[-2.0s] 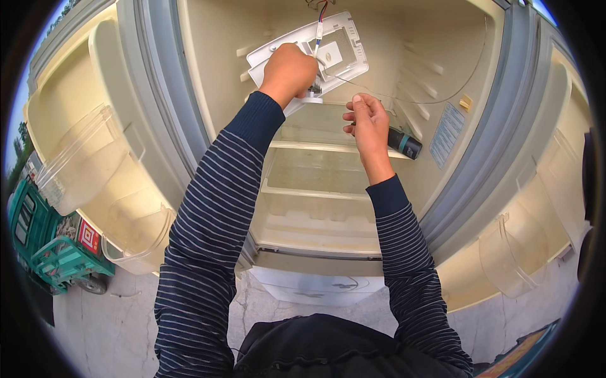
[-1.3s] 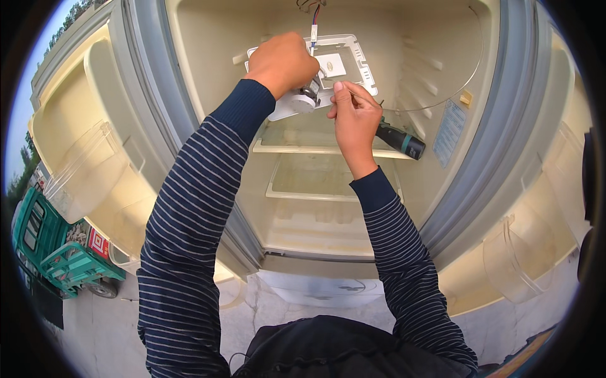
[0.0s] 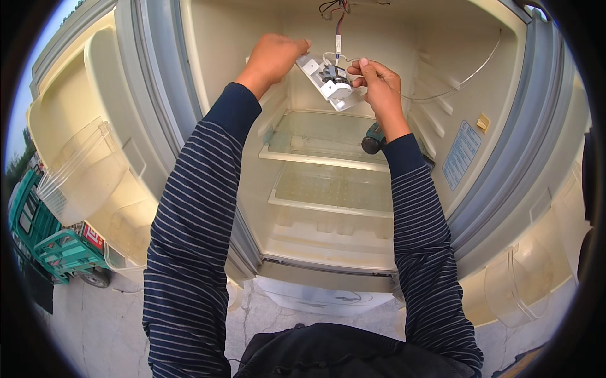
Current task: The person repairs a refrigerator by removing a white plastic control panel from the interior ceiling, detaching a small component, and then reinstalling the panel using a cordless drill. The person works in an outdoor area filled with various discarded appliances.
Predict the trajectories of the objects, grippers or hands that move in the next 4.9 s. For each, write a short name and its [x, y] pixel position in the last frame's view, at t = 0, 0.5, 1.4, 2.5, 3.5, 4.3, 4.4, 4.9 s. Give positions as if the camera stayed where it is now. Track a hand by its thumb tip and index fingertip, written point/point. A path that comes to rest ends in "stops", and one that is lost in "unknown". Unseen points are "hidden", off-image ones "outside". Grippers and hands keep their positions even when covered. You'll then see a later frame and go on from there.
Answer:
white plastic control panel: [320, 77] [319, 82] [320, 82] [337, 78] hidden hidden hidden [420, 144]
thermostat with white dial and capillary tube: [334, 77] [336, 79] [334, 100] [239, 325] outside outside outside outside
left hand: [308, 45]/[302, 58] [306, 96]/[302, 72] [311, 81]/[302, 94] [227, 326]/[230, 341] outside [240, 371]/[251, 376] [251, 372]/[261, 377] outside
right hand: [363, 58]/[352, 65] [359, 51]/[347, 60] [337, 49]/[329, 68] [373, 89]/[372, 79] [189, 369]/[182, 365] [265, 363]/[267, 359] [276, 366]/[275, 361] outside

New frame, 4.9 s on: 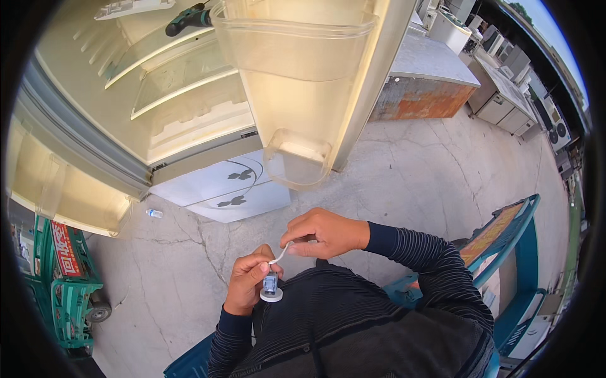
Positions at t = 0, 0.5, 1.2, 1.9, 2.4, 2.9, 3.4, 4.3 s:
thermostat with white dial and capillary tube: [271, 283] [386, 244] [406, 144] [406, 102] [408, 74] [403, 62] [398, 56] [393, 37]
left hand: [265, 264]/[280, 269] [409, 234]/[408, 232] [416, 139]/[416, 137] [416, 96]/[414, 97] [415, 70]/[414, 72] [406, 57]/[408, 61] [402, 51]/[403, 55] [392, 36]/[394, 40]
right hand: [293, 254]/[289, 248] [420, 237]/[420, 234] [442, 134]/[437, 136] [436, 97]/[427, 95] [432, 73]/[426, 72] [414, 57]/[411, 55] [409, 49]/[407, 50] [407, 36]/[401, 33]

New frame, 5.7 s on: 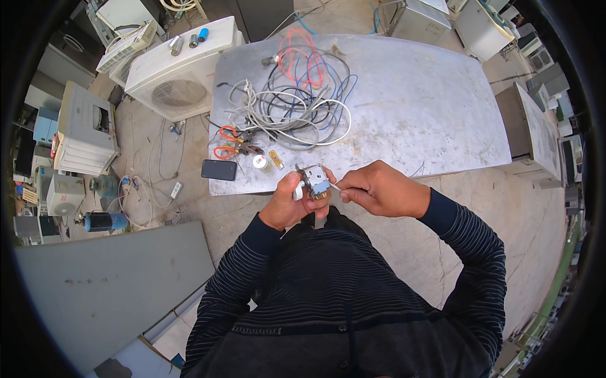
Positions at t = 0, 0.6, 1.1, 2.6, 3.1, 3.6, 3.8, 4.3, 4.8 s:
thermostat with white dial and capillary tube: [315, 180] [322, 177] [325, 173] [317, 151] stops
left hand: [290, 167]/[334, 180] [300, 165]/[341, 176] [311, 158]/[342, 170] [282, 350]/[277, 346] [253, 374]/[251, 373] [254, 367]/[251, 363] [253, 353]/[250, 348] [250, 334]/[250, 332] [255, 345]/[253, 341]
right hand: [347, 199]/[345, 192] [352, 193]/[346, 185] [398, 176]/[396, 171] [307, 322]/[301, 317] [246, 362]/[255, 362] [252, 351]/[251, 356] [246, 335]/[248, 342] [301, 176]/[296, 181] [288, 252]/[295, 252]

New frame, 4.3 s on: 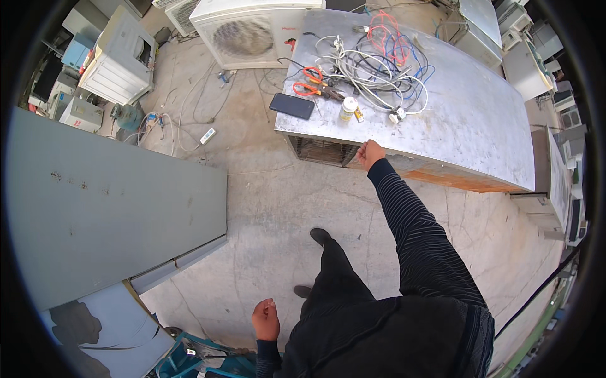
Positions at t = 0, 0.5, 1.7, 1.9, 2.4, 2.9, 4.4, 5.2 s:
left hand: [273, 304]/[272, 302] [271, 319]/[269, 314] [188, 361]/[185, 354] [170, 352]/[166, 344] [145, 331]/[143, 321] [69, 296]/[62, 282] unknown
right hand: [368, 140]/[362, 144] [328, 220]/[333, 222] [246, 293]/[251, 287] [220, 297]/[226, 295] [186, 296]/[191, 298] [74, 269]/[74, 260] unknown

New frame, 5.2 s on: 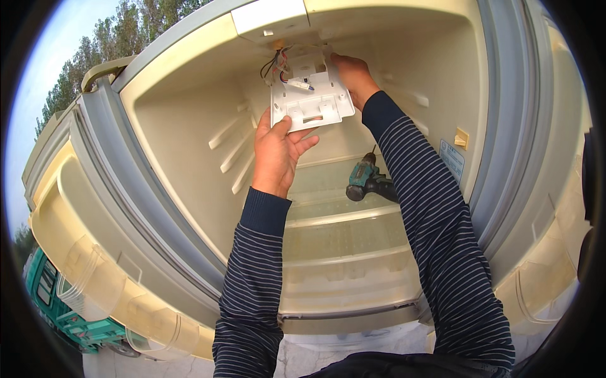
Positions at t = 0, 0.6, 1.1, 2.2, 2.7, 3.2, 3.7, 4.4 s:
white plastic control panel: [309, 91] [310, 72] [306, 60] [311, 62] [306, 52] [307, 48] [310, 47] [314, 48]
left hand: [287, 117]/[288, 104] [274, 80]/[279, 72] [253, 57]/[264, 59] [265, 62]/[277, 57] [273, 67]/[262, 66] [271, 57]/[269, 61] [281, 51]/[266, 52] [291, 50]/[274, 48]
right hand: [330, 53]/[325, 61] [346, 71]/[341, 64] [338, 46]/[328, 49] [339, 50]/[331, 48] [331, 35]/[325, 44] [332, 39]/[329, 45] [333, 38]/[341, 45] [336, 39]/[342, 48]

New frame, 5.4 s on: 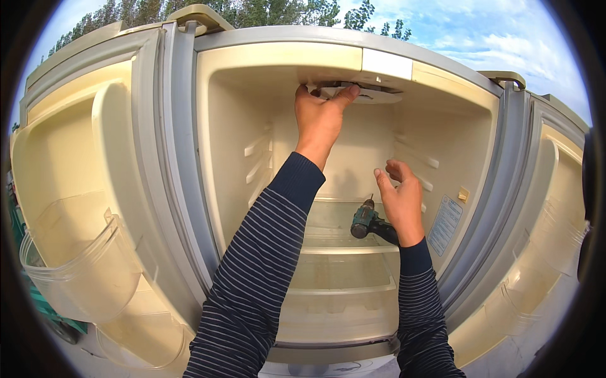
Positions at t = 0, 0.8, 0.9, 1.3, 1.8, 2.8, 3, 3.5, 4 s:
white plastic control panel: [358, 93] [348, 96] [350, 97] [355, 98] [361, 100] [347, 95] [365, 104] [318, 157] [316, 153]
teal and black cordless drill: [369, 221] [383, 191] [377, 194] [359, 204] [369, 223] [393, 221] [397, 222] [372, 217] [366, 216]
left hand: [354, 89]/[325, 81] [352, 87]/[319, 85] [348, 82]/[314, 87] [356, 82]/[315, 90] [349, 96]/[333, 100] [314, 89]/[323, 93] [329, 94]/[337, 99] [276, 179]/[276, 159] [289, 190]/[276, 166]
right hand: [379, 174]/[391, 163] [372, 206]/[373, 200] [366, 208]/[360, 204] [351, 205]/[338, 195] [357, 222]/[348, 211] [382, 222]/[378, 220] [386, 222]/[382, 222] [372, 233]/[382, 228] [362, 233]/[378, 229]

